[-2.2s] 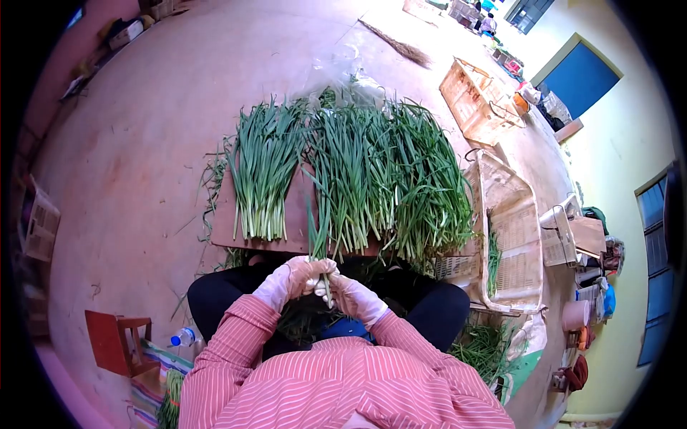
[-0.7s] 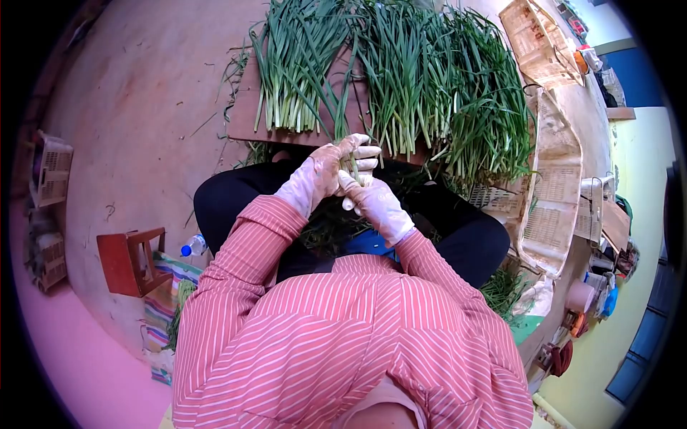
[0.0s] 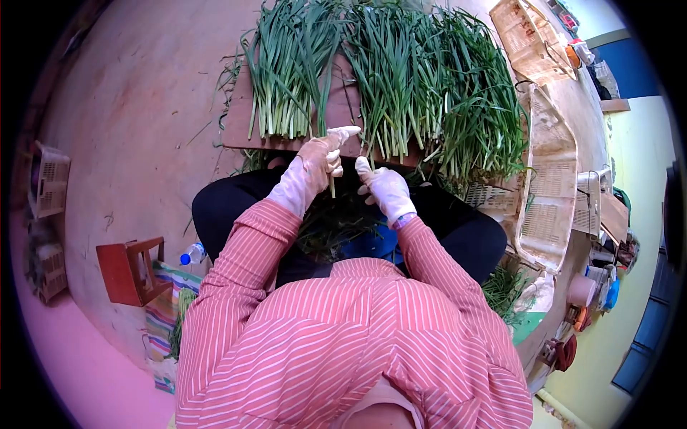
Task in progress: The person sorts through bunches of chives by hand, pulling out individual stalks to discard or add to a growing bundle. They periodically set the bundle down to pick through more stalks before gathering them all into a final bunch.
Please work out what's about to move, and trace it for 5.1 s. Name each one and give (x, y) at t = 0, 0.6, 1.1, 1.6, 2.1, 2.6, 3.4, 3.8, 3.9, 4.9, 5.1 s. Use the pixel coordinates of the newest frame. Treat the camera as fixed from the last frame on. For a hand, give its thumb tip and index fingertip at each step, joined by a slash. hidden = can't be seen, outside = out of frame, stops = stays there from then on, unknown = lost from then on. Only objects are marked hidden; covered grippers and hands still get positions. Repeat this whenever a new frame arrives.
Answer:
small bunch of green chives: (321, 107) (318, 105) (277, 96) (291, 104) (314, 108) (323, 109) (305, 100) (314, 109) (315, 110) (314, 111) (325, 115)
left hand: (344, 133)/(355, 130) (341, 135)/(350, 132) (313, 106)/(332, 99) (316, 111)/(335, 108) (337, 131)/(343, 136) (341, 133)/(353, 141) (328, 112)/(343, 124) (339, 124)/(358, 133) (340, 123)/(358, 131) (339, 129)/(356, 131) (347, 134)/(361, 135)
right hand: (362, 160)/(366, 188) (350, 172)/(342, 188) (359, 173)/(375, 184) (349, 226)/(361, 229) (340, 162)/(356, 179) (345, 196)/(344, 205) (353, 209)/(361, 229) (390, 149)/(406, 175) (387, 153)/(403, 181) (376, 212)/(386, 221) (371, 175)/(373, 188)

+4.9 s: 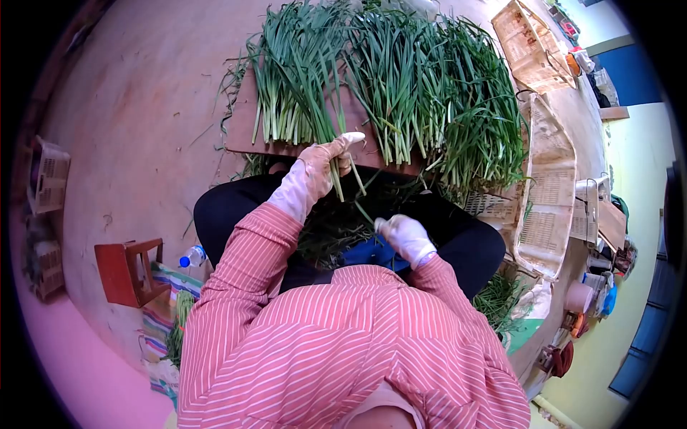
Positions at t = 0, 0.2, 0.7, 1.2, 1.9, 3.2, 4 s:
small bunch of green chives: (320, 118) (330, 123) (319, 103) (315, 55) (331, 92) (338, 97) (357, 129)
left hand: (344, 137)/(360, 139) (352, 142)/(365, 143) (341, 113)/(359, 114) (342, 71)/(348, 66) (355, 103)/(365, 109) (353, 103)/(356, 112) (375, 150)/(385, 151)
right hand: (378, 219)/(387, 228) (375, 183)/(377, 196) (334, 194)/(341, 217) (381, 194)/(383, 199) (347, 174)/(347, 187) (359, 205)/(359, 200) (391, 177)/(375, 199)

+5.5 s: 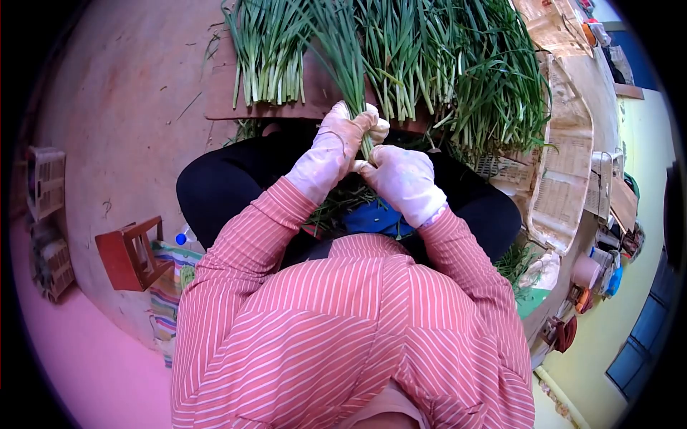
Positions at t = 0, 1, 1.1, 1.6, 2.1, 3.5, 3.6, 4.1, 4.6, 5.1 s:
small bunch of green chives: (351, 86) (344, 80) (347, 83) (355, 83) (366, 82) (218, 26) (201, 25) (254, 21) hidden hidden
left hand: (375, 114)/(373, 112) (362, 101)/(375, 102) (366, 103)/(378, 103) (382, 117)/(378, 109) (388, 127)/(381, 112) (254, 37)/(245, 32) (231, 32)/(226, 30) (265, 23)/(234, 16) (267, 27)/(228, 24) (275, 26)/(239, 18)
right hand: (355, 169)/(382, 174) (382, 173)/(384, 170) (379, 160)/(376, 168) (406, 134)/(407, 151) (369, 162)/(391, 175) (345, 161)/(360, 172) (351, 157)/(367, 173) (354, 150)/(366, 164) (374, 110)/(397, 116) (401, 110)/(403, 131)

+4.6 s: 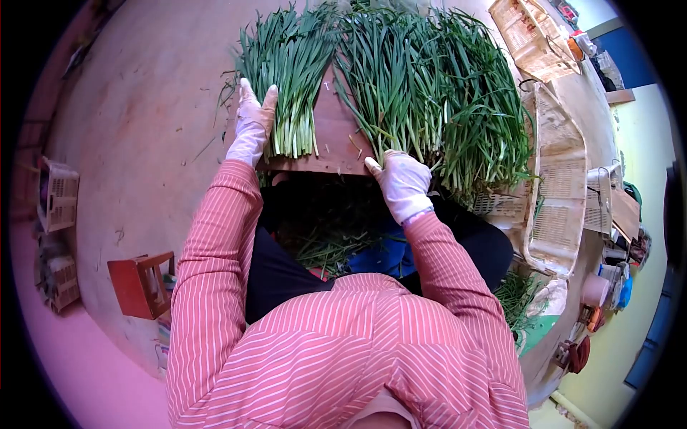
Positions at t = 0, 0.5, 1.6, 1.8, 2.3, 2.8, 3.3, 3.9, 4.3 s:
thin bunch of green chives: hidden hidden (348, 177) (338, 173) (331, 160) (318, 157) (330, 152) (321, 146) (300, 124)
left hand: (275, 86)/(240, 79) (282, 87)/(251, 76) (352, 169)/(353, 188) (349, 164)/(357, 180) (329, 145)/(344, 158) (341, 161)/(344, 165) (352, 171)/(356, 178) (338, 161)/(337, 167) (318, 127)/(332, 134)
right hand: (371, 162)/(391, 166) (391, 163)/(395, 181) (361, 183)/(366, 188) (379, 177)/(381, 185) (400, 247)/(404, 237) (351, 187)/(353, 201) (356, 206)/(356, 214) (368, 232)/(379, 237) (364, 163)/(379, 172)

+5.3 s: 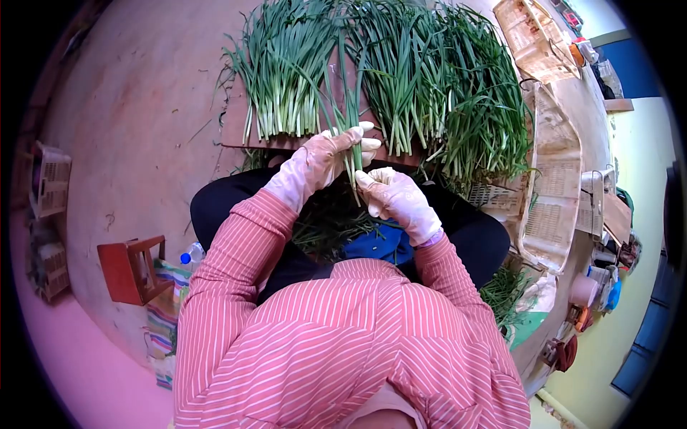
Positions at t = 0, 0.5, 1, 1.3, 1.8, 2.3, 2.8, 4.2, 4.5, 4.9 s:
thin bunch of green chives: (346, 120) (341, 119) (333, 114) (335, 117) (340, 121) (334, 118) (348, 127) (349, 125) (341, 116) (343, 120)
left hand: (354, 129)/(369, 127) (361, 139)/(365, 136) (348, 124)/(357, 125) (353, 129)/(358, 130) (361, 135)/(361, 137) (354, 130)/(352, 130) (365, 144)/(364, 146) (371, 142)/(376, 143) (362, 136)/(363, 136) (365, 142)/(365, 144)
right hand: (359, 174)/(364, 192) (363, 158)/(365, 174) (378, 203)/(386, 210) (352, 187)/(360, 188) (351, 184)/(374, 191) (374, 196)/(379, 208) (356, 181)/(364, 194) (364, 186)/(360, 201) (376, 201)/(376, 206) (351, 188)/(356, 194)

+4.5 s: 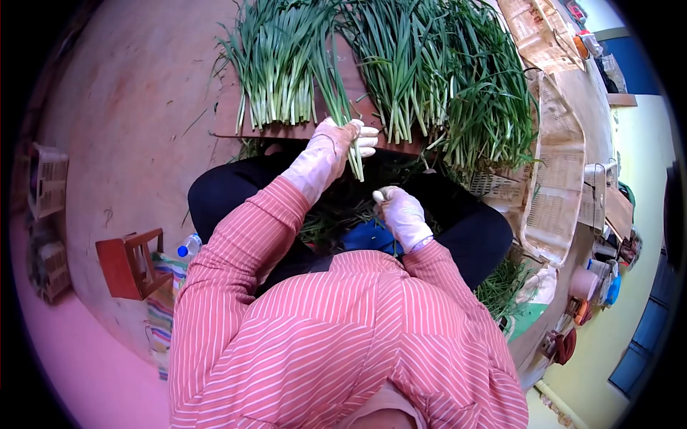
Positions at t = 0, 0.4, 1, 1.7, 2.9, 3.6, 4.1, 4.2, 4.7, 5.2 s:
thin bunch of green chives: (337, 103) (340, 106) (341, 109) (371, 109) (322, 91) (337, 113) (345, 117) (347, 116) (358, 118) (339, 124)
left hand: (359, 123)/(360, 123) (363, 129)/(363, 131) (363, 134)/(360, 134) (398, 147)/(397, 155) (351, 106)/(364, 107) (364, 131)/(372, 123) (371, 142)/(377, 136) (372, 142)/(377, 139) (383, 142)/(391, 149) (360, 139)/(371, 147)
right hand: (375, 191)/(375, 195) (348, 177)/(354, 184) (369, 188)/(380, 197) (434, 130)/(405, 110) (387, 134)/(400, 150) (364, 167)/(370, 182) (382, 115)/(388, 129) (378, 114)/(382, 129) (410, 126)/(411, 121) (393, 226)/(397, 221)

